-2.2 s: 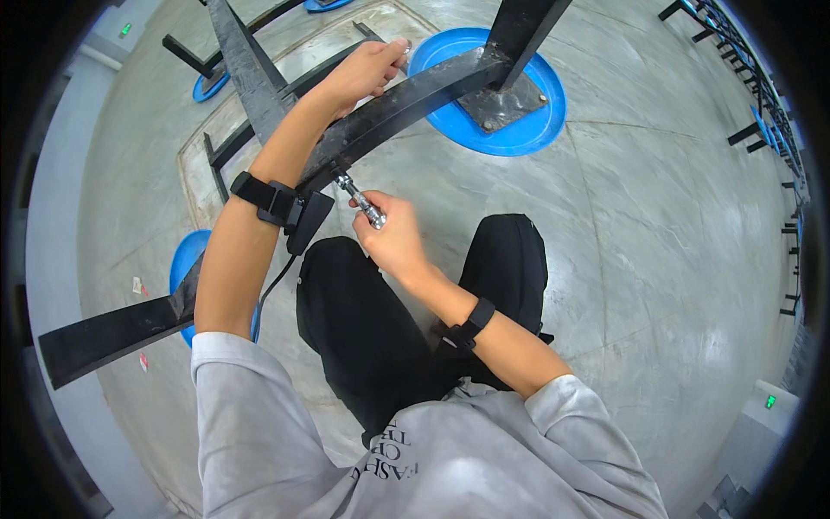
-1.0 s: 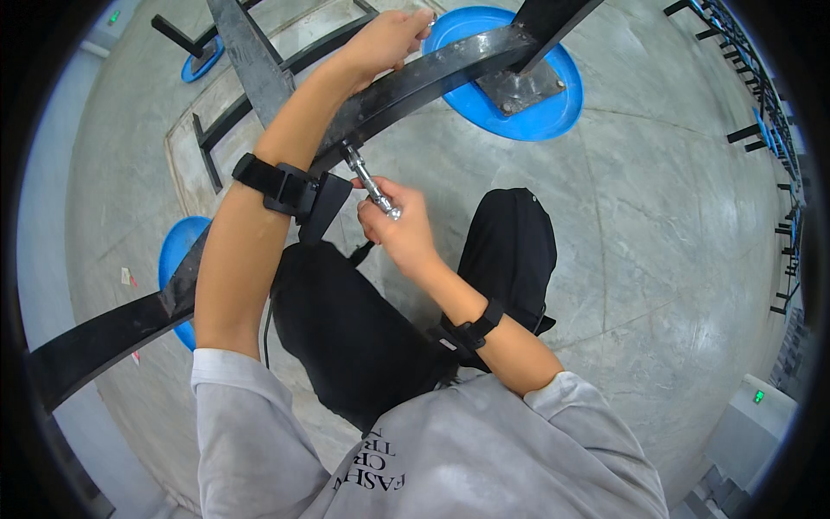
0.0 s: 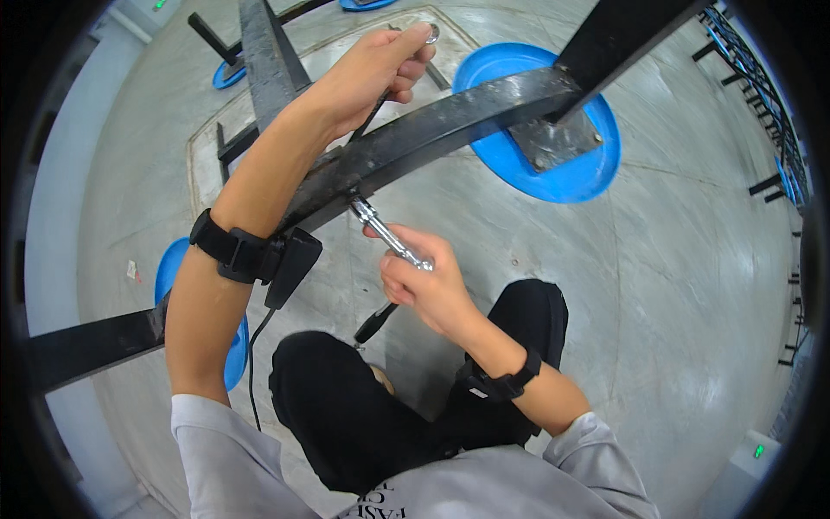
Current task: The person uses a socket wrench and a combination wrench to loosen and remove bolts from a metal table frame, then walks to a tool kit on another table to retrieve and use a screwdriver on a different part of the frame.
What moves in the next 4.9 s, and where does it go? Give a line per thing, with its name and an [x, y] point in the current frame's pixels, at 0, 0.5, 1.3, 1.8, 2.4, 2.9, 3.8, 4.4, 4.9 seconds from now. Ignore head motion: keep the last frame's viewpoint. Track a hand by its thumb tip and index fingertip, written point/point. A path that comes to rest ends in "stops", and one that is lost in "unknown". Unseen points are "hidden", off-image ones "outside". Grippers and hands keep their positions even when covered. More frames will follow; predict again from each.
chrome socket wrench with black grip: [420, 263] [417, 273] [413, 325] [400, 333] [501, 264] [418, 86] [413, 74] [472, 265] [413, 265]
silver combination wrench: [388, 93] [233, 146] [243, 155] [220, 85] [291, 54] [356, 37] [340, 80] [350, 68] [346, 79]
left hand: [432, 30]/[427, 66] [142, 71]/[173, 66] [245, 193]/[256, 140] [282, 136]/[292, 133] [312, 135]/[311, 126] [353, 137]/[362, 131] [339, 131]/[336, 143] [351, 129]/[331, 142] [351, 128]/[333, 130]
right hand: [383, 267]/[365, 237] [387, 269]/[387, 241] [373, 325]/[364, 309] [371, 336]/[360, 323] [488, 223]/[473, 214] [329, 33]/[336, 55] [332, 20]/[336, 56] [431, 245]/[430, 196] [383, 248]/[385, 219]

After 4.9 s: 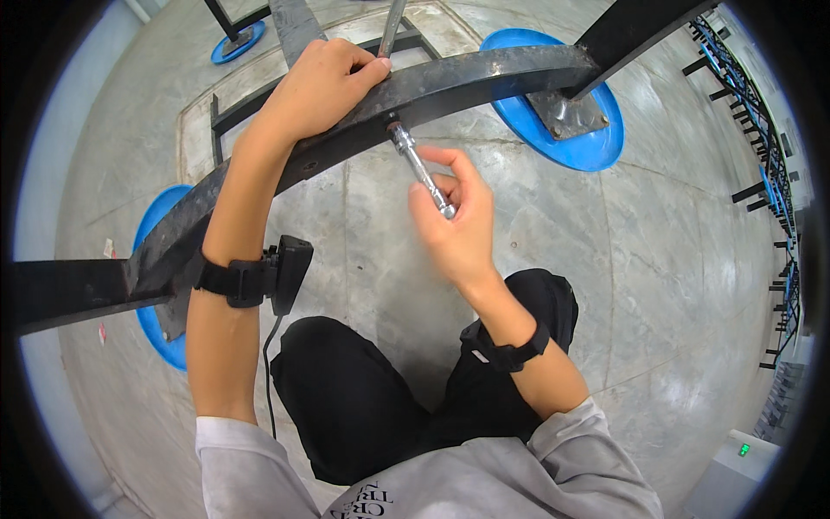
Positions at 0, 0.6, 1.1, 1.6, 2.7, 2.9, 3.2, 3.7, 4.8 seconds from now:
chrome socket wrench with black grip: [445, 209] [434, 195] [440, 206] [423, 199] [416, 184] [416, 210] [443, 201] [429, 207] [417, 210]
silver combination wrench: [393, 22] [398, 17] [406, 5] [385, 7] [399, 13] [404, 9] [412, 14] [421, 19] [422, 36]
left hand: [392, 66]/[366, 73] [403, 71]/[372, 76] [400, 68]/[368, 74] [402, 77]/[363, 77] [405, 120]/[359, 90] [403, 116]/[360, 90] [403, 113]/[363, 91] [398, 115]/[360, 83] [415, 110]/[370, 89]
right hand: [414, 188]/[417, 159] [417, 185]/[420, 146] [411, 187]/[415, 151] [411, 187]/[415, 138] [409, 192]/[418, 145] [400, 211]/[406, 155] [410, 200]/[425, 146] [395, 207]/[385, 176] [413, 205]/[407, 172]

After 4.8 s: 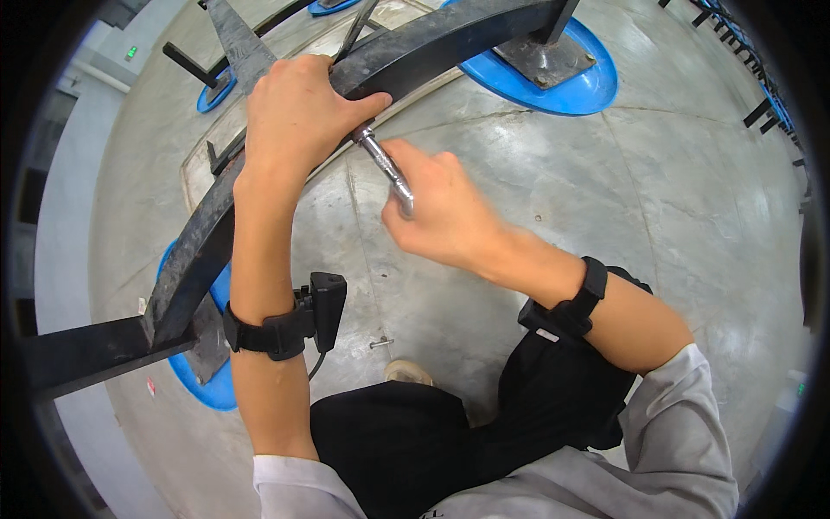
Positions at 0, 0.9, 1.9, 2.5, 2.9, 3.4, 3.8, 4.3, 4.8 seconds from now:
chrome socket wrench with black grip: [406, 202] [401, 189] [414, 193] [404, 191] [423, 190] [408, 192] [421, 212] [415, 206] [436, 253]
silver combination wrench: [358, 25] [365, 22] [365, 21] [364, 21] [365, 21] [368, 18] [361, 26] [363, 25] [371, 11]
left hand: [376, 99]/[326, 93] [378, 99]/[330, 91] [378, 101]/[328, 94] [375, 100]/[328, 96] [376, 101]/[328, 94] [377, 102]/[329, 96] [378, 102]/[327, 89] [382, 97]/[325, 94] [387, 86]/[328, 107]
right hand: [400, 198]/[385, 165] [406, 186]/[387, 142] [392, 182]/[384, 139] [392, 185]/[385, 145] [377, 187]/[380, 147] [392, 178]/[392, 135] [393, 166]/[383, 145] [402, 197]/[386, 140] [426, 288]/[424, 262]

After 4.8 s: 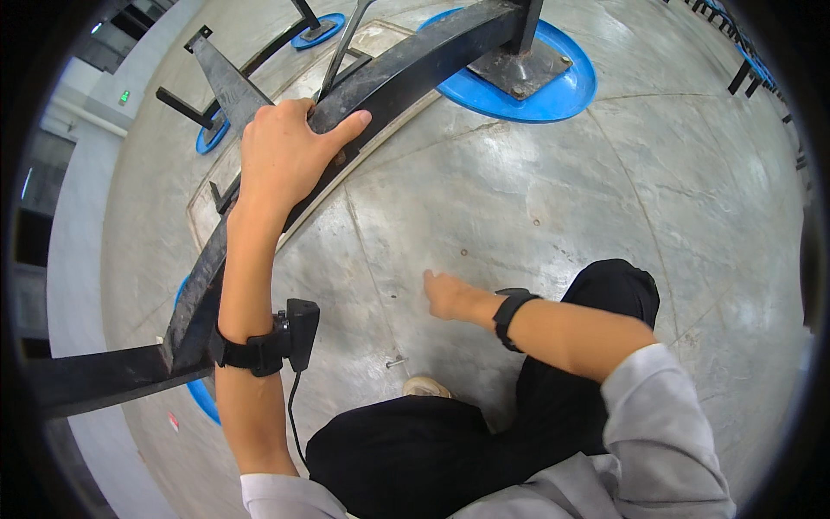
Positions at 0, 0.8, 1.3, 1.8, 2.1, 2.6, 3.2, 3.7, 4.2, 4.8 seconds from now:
chrome socket wrench with black grip: [431, 268] [452, 304] stops
left hand: [365, 117]/[315, 142] [365, 118]/[310, 137] [364, 118]/[305, 140] [361, 116]/[299, 136] [361, 115]/[300, 138] [359, 114]/[297, 137] [360, 114]/[297, 135] [362, 112]/[301, 129] [361, 112]/[300, 126] [363, 112]/[303, 116]
right hand: [433, 303]/[428, 279] [329, 171]/[353, 168] [337, 166]/[354, 161] [331, 165]/[350, 165] [332, 171]/[351, 168] [333, 170]/[352, 167] [330, 172]/[351, 159] [331, 169]/[348, 158] [332, 163]/[350, 161] [335, 161]/[352, 158]

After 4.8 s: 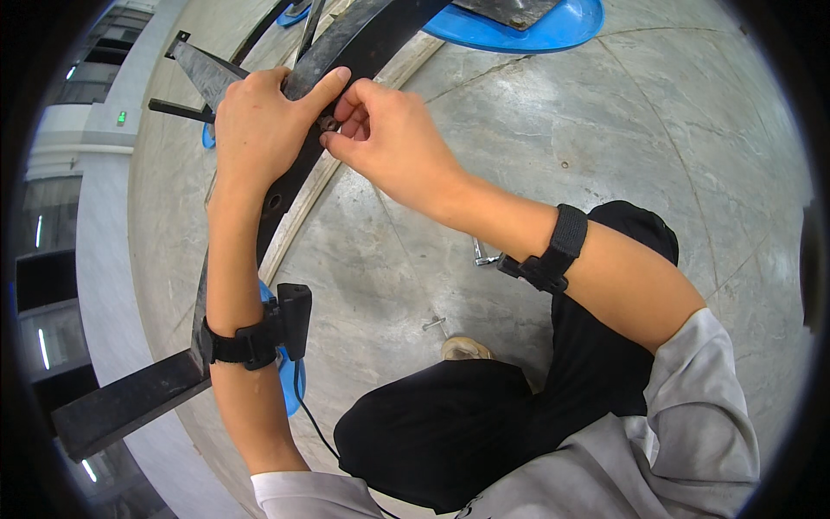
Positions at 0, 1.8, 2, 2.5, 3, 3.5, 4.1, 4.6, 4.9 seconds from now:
silver combination wrench: [311, 26] hidden [329, 28] [332, 19] [332, 17] [344, 29] [357, 42] [327, 86] [344, 376]
small rusty nut: [328, 123] hidden [434, 312] stops
right hand: [323, 134]/[342, 126] [432, 301]/[431, 287] [381, 198]/[385, 193] [364, 80]/[314, 96] [306, 159]/[321, 101] [289, 160]/[318, 105] stops

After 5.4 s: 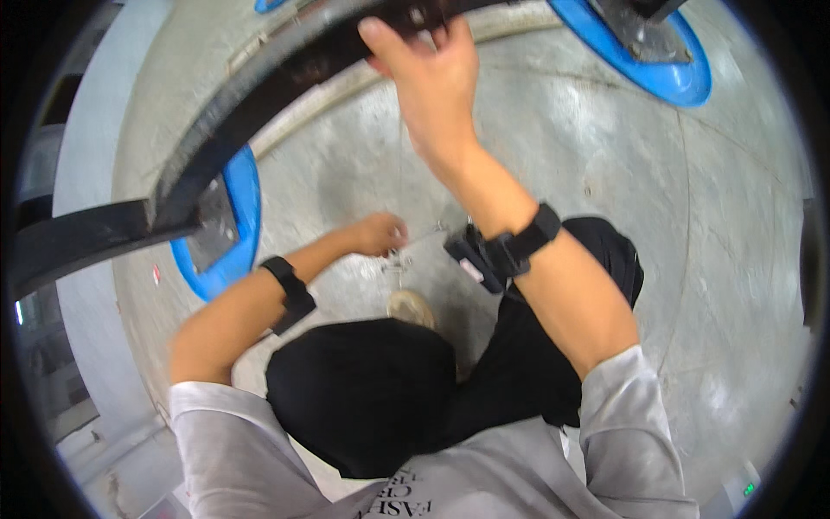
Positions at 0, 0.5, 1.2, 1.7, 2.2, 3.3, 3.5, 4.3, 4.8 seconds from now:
silver combination wrench: [412, 241] [397, 198] stops
black metal leg frame with two blue seats: [340, 39] [340, 39] [340, 39] [340, 39] [340, 39] [355, 24] [359, 31] [422, 190] [445, 212]
left hand: [403, 244]/[398, 241] [363, 87]/[354, 24] [356, 62]/outside [374, 57]/[345, 2] [376, 56]/outside [368, 51]/outside [382, 40]/outside [361, 233]/[344, 210] [385, 241]/[377, 219]
right hand: [368, 32]/outside [366, 42]/[415, 12] [421, 29]/[427, 9] outside outside [605, 113]/[624, 61] [532, 0]/outside [535, 187]/[535, 154] [513, 211]/[511, 187]

